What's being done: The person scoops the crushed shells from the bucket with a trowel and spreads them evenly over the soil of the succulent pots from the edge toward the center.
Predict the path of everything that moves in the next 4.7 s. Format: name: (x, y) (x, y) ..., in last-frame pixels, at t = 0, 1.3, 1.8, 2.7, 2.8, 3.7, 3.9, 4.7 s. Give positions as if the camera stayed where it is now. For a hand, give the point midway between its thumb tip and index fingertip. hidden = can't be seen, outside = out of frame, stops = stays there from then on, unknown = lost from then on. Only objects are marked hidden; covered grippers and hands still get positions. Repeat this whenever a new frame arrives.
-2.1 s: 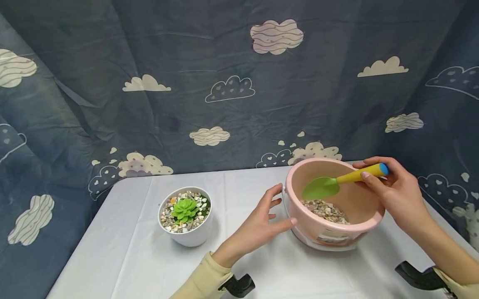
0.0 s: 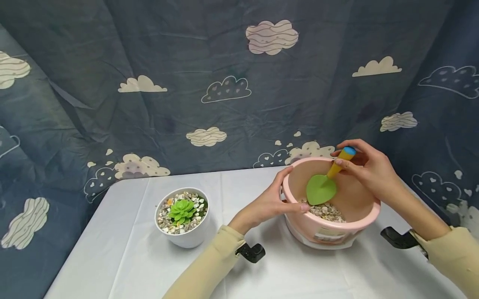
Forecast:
green trowel with yellow handle: (330, 176) (333, 182) (335, 187) (335, 185) (334, 185) (340, 197) (341, 198) (334, 203)
right hand: (343, 155) (344, 167) (346, 171) (343, 170) (343, 170) (344, 174) (344, 175) (335, 176)

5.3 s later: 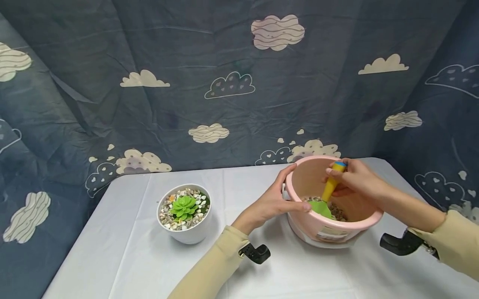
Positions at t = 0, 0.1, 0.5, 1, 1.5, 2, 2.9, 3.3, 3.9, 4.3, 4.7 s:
green trowel with yellow handle: (326, 197) (323, 193) (326, 189) (344, 189) (356, 193) (360, 189) (359, 180) (349, 177) (321, 174) (305, 174) (295, 173)
left hand: (309, 183) (308, 183) (307, 183) (307, 183) (308, 183) (307, 183) (294, 186) (280, 184) (255, 191) (233, 191) (202, 195)
right hand: (333, 170) (333, 167) (341, 163) (365, 165) (389, 172) (397, 170) (401, 162) (392, 158) (361, 155) (343, 153) (332, 153)

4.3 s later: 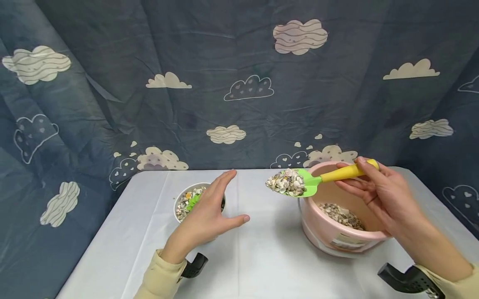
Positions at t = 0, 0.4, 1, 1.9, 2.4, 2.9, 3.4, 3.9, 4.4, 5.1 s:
green trowel with yellow handle: (322, 179) (312, 178) (300, 180) (269, 179) (248, 182) (243, 183) (238, 181) stops
left hand: (249, 192) (218, 194) (202, 201) (199, 203) stops
right hand: (363, 160) (352, 159) (338, 160) (306, 158) (282, 164) (274, 169) (268, 171) stops

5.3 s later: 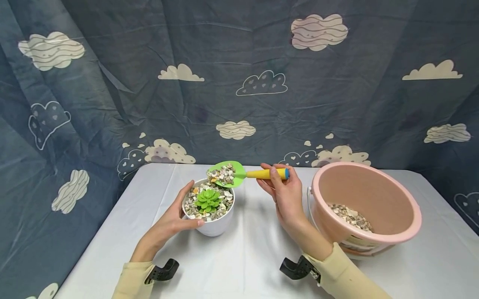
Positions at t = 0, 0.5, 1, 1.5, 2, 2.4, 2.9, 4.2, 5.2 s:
green trowel with yellow handle: (247, 174) (245, 173) (245, 176) (252, 177) (255, 182) (255, 183) (253, 181) stops
right hand: (278, 167) (276, 166) (278, 168) (284, 168) (286, 174) (287, 175) (286, 176) (283, 175) (285, 172)

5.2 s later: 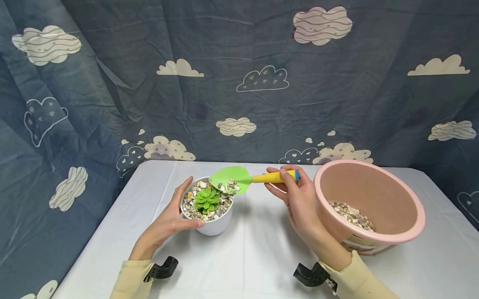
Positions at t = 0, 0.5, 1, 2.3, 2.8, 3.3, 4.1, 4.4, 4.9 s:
green trowel with yellow handle: (252, 179) (253, 178) (254, 179) (246, 172) (242, 170) (239, 167) (245, 168) (249, 167) (260, 172)
right hand: (286, 170) (283, 168) (282, 167) (268, 151) (261, 150) (258, 152) (270, 162) (278, 160) (303, 161)

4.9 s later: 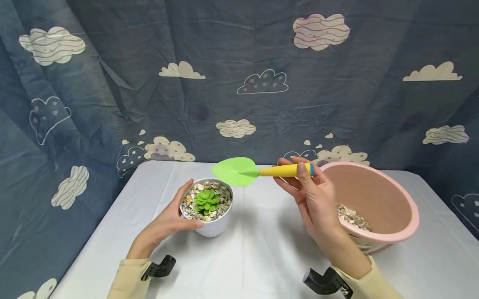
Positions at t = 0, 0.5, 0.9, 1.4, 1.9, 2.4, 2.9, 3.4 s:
green trowel with yellow handle: (260, 172) (300, 169) (346, 157) (392, 147) (384, 167) (365, 198) (357, 207) hidden
right hand: (302, 161) (351, 158) (401, 144) (451, 129) (425, 134) (384, 160) (366, 174) unknown

